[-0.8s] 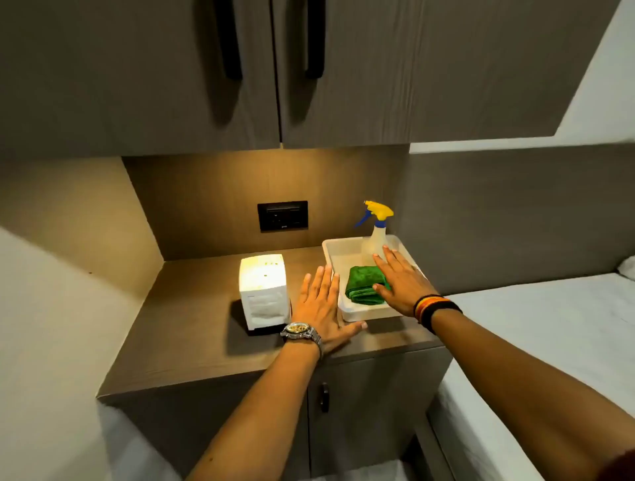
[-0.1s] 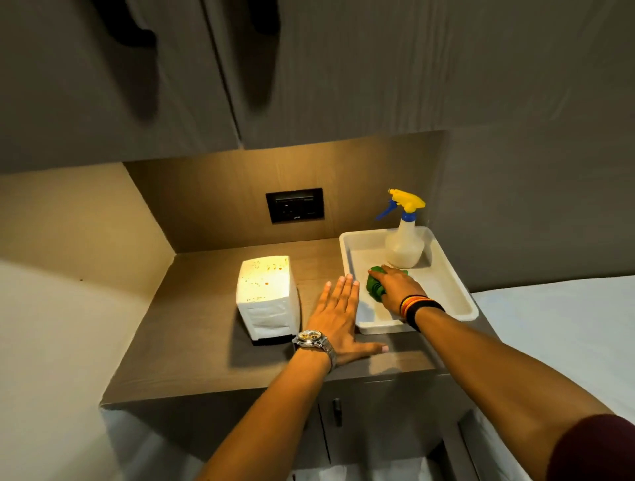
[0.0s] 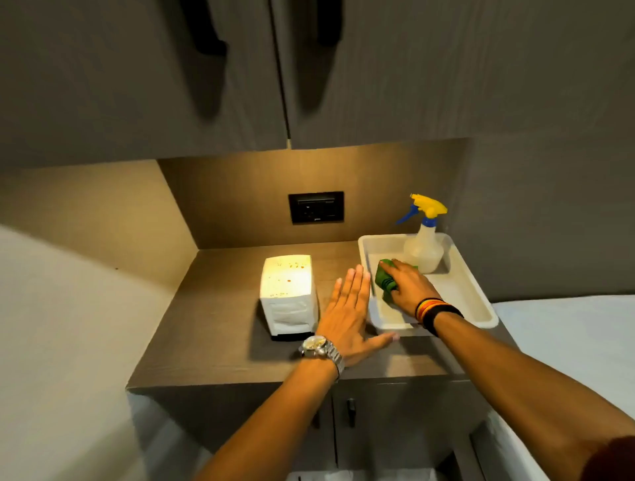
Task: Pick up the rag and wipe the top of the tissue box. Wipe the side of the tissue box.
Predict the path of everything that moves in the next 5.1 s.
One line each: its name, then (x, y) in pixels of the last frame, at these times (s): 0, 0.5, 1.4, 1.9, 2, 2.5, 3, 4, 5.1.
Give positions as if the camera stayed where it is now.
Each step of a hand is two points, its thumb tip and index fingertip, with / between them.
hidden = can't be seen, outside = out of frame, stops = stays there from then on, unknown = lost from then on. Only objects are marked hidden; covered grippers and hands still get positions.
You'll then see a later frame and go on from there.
green rag: (388, 278) (277, 269) (283, 283) (277, 287) (274, 290) (281, 262) (287, 283) (266, 293) (335, 316)
left hand: (397, 332)/(364, 272) (310, 328)/(253, 298) (320, 308)/(264, 272) (316, 309)/(270, 275) (312, 304)/(271, 278) (323, 313)/(271, 270) (319, 315)/(268, 273) (318, 312)/(271, 273) (308, 269)/(301, 252)
right hand: (396, 291)/(384, 261) (294, 283)/(277, 248) (297, 296)/(282, 263) (287, 303)/(281, 263) (273, 313)/(279, 265) (289, 266)/(283, 247) (307, 281)/(292, 260) (284, 295)/(266, 282) (339, 316)/(339, 295)

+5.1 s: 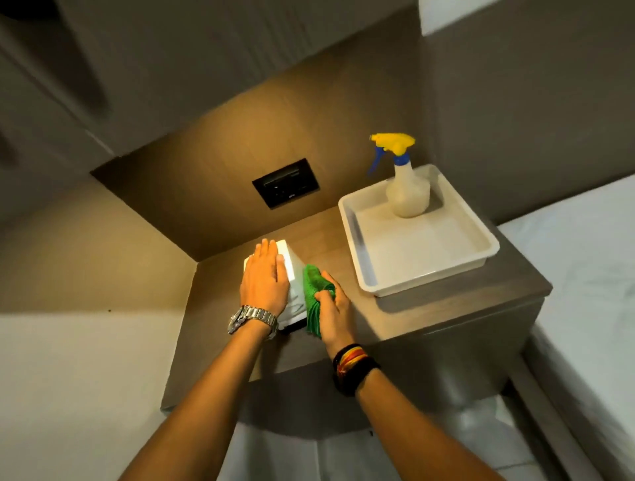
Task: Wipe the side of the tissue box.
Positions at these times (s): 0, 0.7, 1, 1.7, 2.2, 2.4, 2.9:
green rag: (316, 296) (307, 282) (309, 271) (297, 250) (317, 281) (304, 265) (313, 297)
right hand: (320, 293)/(320, 270) (311, 288)/(308, 262) (316, 269)/(306, 260) (304, 248)/(290, 235) (320, 277)/(309, 264) (307, 265)/(303, 246) (316, 315)/(313, 270)

